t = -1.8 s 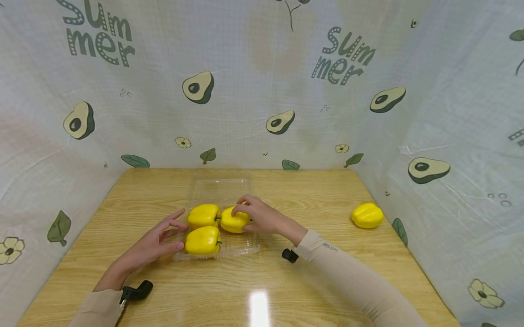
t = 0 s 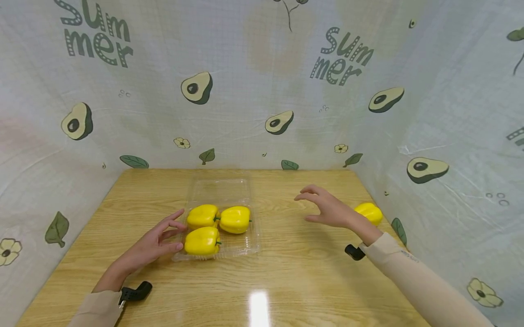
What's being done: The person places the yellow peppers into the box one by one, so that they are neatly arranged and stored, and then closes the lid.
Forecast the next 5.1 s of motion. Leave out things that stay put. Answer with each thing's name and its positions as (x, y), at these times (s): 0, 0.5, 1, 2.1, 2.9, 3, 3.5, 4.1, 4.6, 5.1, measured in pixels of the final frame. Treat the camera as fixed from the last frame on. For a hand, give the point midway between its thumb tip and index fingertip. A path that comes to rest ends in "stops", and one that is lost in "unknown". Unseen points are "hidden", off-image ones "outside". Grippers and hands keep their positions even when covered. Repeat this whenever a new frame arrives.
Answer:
yellow bell pepper: (367, 214) (367, 214) (367, 214) (366, 217) (366, 218) (366, 219) (347, 216) (318, 213) (286, 219) (258, 228)
right hand: (303, 212) (339, 213) (357, 215) (369, 222) (368, 223) (366, 223) (347, 219) (315, 216) (282, 224) (252, 234)

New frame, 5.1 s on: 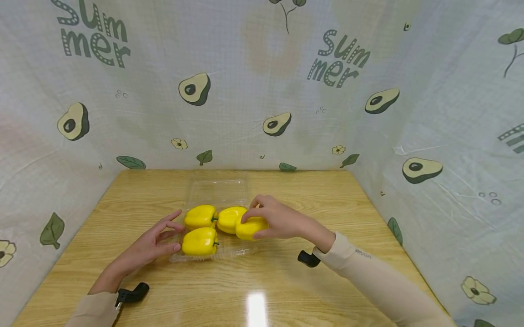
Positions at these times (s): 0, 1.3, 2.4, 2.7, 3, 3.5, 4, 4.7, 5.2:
yellow bell pepper: (252, 227) (234, 239) (230, 241) stops
right hand: (248, 234) (228, 247) (225, 251) (224, 252) (224, 252) (226, 249) stops

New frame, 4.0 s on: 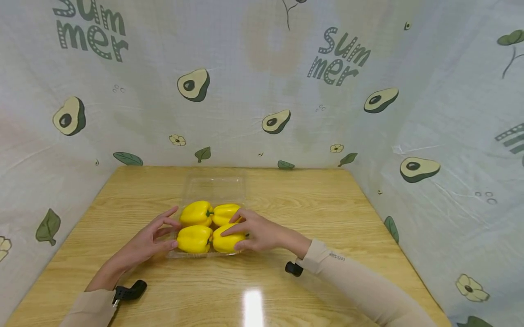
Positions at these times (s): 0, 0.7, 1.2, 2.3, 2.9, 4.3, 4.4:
right hand: (228, 246) (226, 247) (227, 246) (227, 245) (229, 241) (244, 186) (245, 185)

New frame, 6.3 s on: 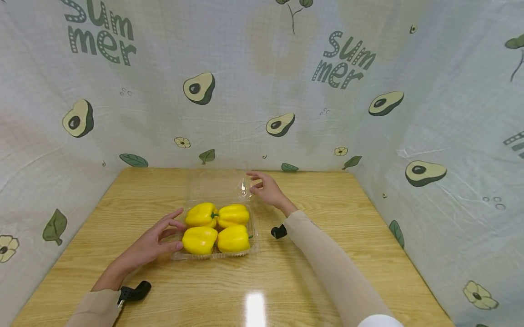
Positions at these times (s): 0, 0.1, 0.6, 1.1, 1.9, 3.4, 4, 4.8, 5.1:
clear plastic box with hinged lid: (217, 220) (217, 219) (217, 214) (217, 215) (217, 218) (217, 228) stops
right hand: (249, 182) (249, 181) (249, 180) (251, 181) (256, 188) (260, 211) (261, 219) (258, 231) (258, 231)

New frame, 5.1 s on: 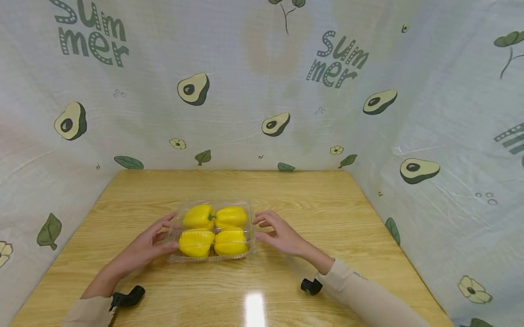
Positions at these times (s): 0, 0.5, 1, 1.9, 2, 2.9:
left hand: (176, 240) (167, 231) (166, 234) (170, 243) stops
right hand: (254, 231) (255, 232) (254, 238) (254, 241) stops

